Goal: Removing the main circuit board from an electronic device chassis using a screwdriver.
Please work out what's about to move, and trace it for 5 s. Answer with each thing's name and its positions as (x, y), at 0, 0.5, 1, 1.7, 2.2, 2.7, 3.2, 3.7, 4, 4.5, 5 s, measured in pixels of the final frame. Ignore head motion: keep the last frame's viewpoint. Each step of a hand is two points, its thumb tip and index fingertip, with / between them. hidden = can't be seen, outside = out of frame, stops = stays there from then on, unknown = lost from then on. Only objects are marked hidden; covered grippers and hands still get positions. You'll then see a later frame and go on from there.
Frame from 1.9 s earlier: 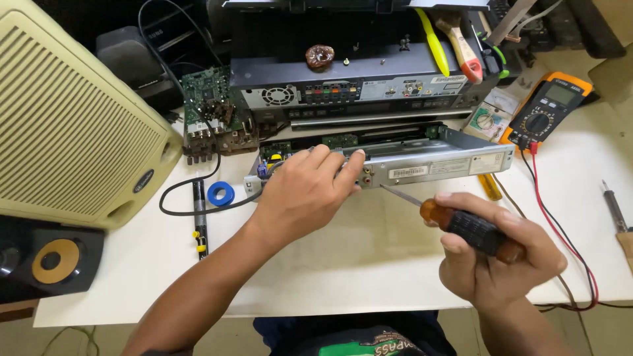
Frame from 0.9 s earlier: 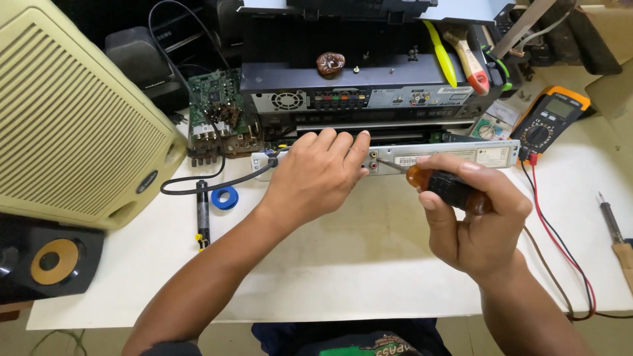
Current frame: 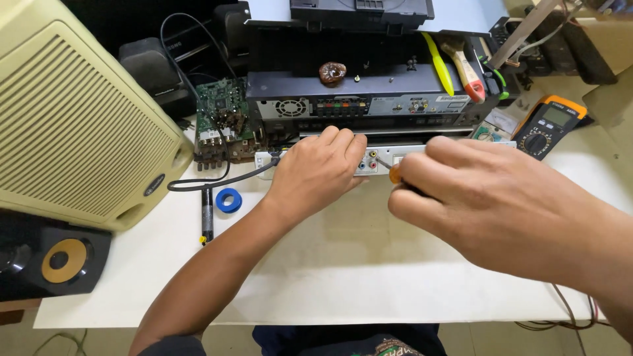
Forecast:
silver DVD player chassis: (386, 158) (381, 160) (380, 157) (383, 156) (389, 154) (386, 149) (375, 147) (381, 147) (389, 158) stops
screwdriver with black and orange handle: (397, 174) (418, 145) (397, 153) (424, 142) (416, 141) hidden hidden hidden hidden hidden (406, 142)
left hand: (363, 179)/(350, 148) (363, 179)/(361, 134) (363, 179)/(363, 129) (365, 176)/(366, 131) (366, 177)/(370, 131) (362, 172)/(379, 108) (346, 164)/(356, 111) (339, 161)/(350, 114) (339, 173)/(353, 129) (338, 179)/(351, 134) (338, 175)/(348, 122)
right hand: (419, 192)/(425, 208) (400, 184)/(394, 145) (445, 154)/(423, 178) (450, 145)/(434, 164) (437, 133)/(454, 106) (400, 163)/(401, 158) (388, 143)/(386, 147) (396, 149)/(396, 151) (415, 97)/(416, 95) (378, 73)/(370, 70) (441, 153)/(446, 123)

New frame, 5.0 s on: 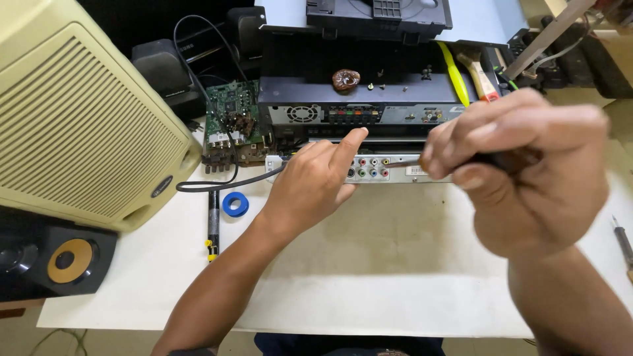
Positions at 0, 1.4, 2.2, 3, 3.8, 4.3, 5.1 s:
silver DVD player chassis: (398, 168) (447, 162) (273, 158) stops
screwdriver with black and orange handle: (427, 161) (357, 183) (336, 178) (337, 181) hidden hidden hidden
left hand: (347, 184)/(360, 133) (349, 176)/(357, 123) (349, 166)/(353, 137) (352, 160)/(354, 128) (350, 164)/(332, 167) (358, 169)/(352, 127) (349, 174)/(351, 130)
right hand: (466, 175)/(471, 143) (351, 195)/(343, 168) (381, 177)/(341, 201) (369, 189)/(350, 202) (367, 153)/(340, 181) (370, 152)/(352, 147) (360, 162)/(355, 138)

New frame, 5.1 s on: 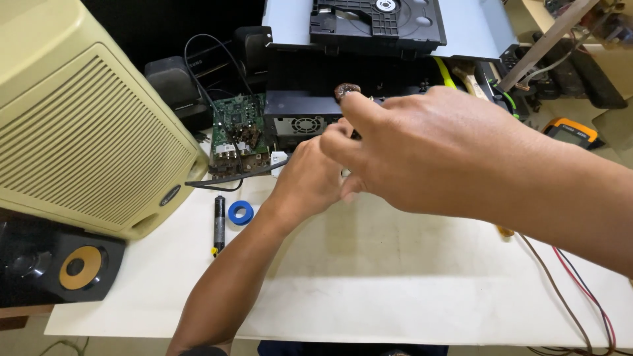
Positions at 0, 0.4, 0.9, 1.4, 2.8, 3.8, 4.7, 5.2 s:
silver DVD player chassis: (280, 160) (384, 163) (388, 160) (442, 163) (459, 161) (397, 165) (400, 178) (399, 180)
screwdriver with black and orange handle: hidden (384, 152) (386, 188) (348, 189) (356, 182) (425, 74) (402, 101) (411, 98)
left hand: (353, 180)/(356, 138) (355, 181)/(361, 127) (357, 182)/(361, 123) (348, 176)/(359, 110) (357, 177)/(356, 99) (350, 182)/(363, 130) (367, 196)/(363, 170) (361, 197)/(357, 180)
right hand: (364, 166)/(360, 144) (418, 137)/(424, 150) (385, 180)/(383, 174) (354, 166)/(361, 174) (356, 163)/(354, 163) (424, 82)/(416, 80) (411, 103)/(410, 105) (418, 106)/(410, 102)

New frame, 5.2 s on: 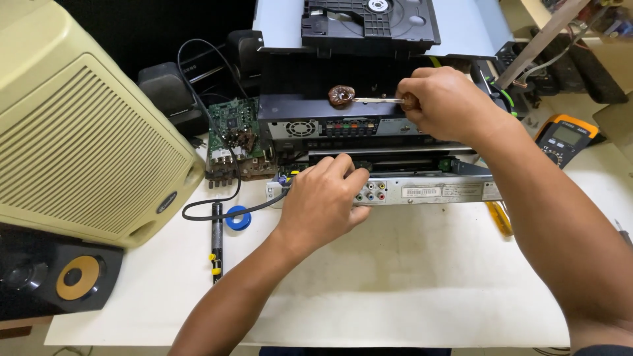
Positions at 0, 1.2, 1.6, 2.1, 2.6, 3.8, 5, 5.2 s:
silver DVD player chassis: (396, 185) (395, 187) (394, 211) (390, 218) (385, 222) (381, 223) stops
screwdriver with black and orange handle: (405, 101) (414, 104) (441, 161) (443, 175) (449, 163) (422, 191) (407, 206) (401, 194)
left hand: (358, 203)/(352, 186) (358, 202)/(357, 186) (358, 240)/(360, 224) (355, 250)/(357, 247) (351, 258)/(356, 254) (344, 266)/(354, 261) stops
right hand: (413, 108)/(405, 105) (417, 112)/(415, 100) (431, 169)/(436, 158) (432, 183)/(442, 185) (449, 170)/(447, 158) (430, 196)/(425, 187) (416, 210)/(417, 207) (407, 193)/(401, 186)

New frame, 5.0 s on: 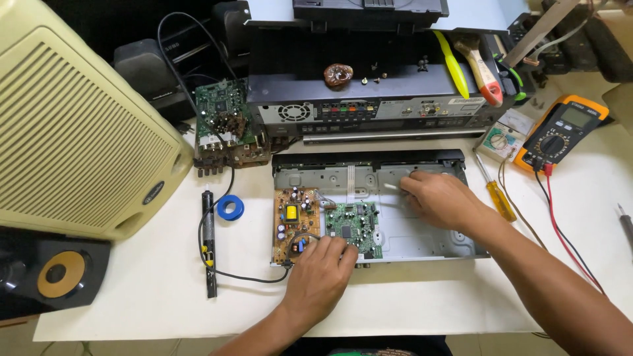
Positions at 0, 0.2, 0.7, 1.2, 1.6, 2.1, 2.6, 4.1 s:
silver DVD player chassis: (376, 211) (376, 210) (374, 210) (391, 189) (392, 168) (388, 168) (390, 170) (395, 161)
screwdriver with black and orange handle: (404, 192) (397, 179) (380, 188) (420, 212) (410, 172) (393, 170) (408, 137) hidden
left hand: (339, 255)/(348, 250) (339, 255)/(348, 251) (337, 254)/(346, 253) (351, 219)/(348, 200) (356, 189)/(356, 159) (357, 188)/(356, 160) (355, 187)/(354, 161) (358, 181)/(356, 155)
right hand: (413, 196)/(414, 193) (403, 178)/(398, 171) (392, 184)/(391, 182) (421, 209)/(416, 204) (403, 171)/(409, 174) (398, 169)/(407, 174) (399, 163)/(405, 167) (401, 256)/(404, 255)

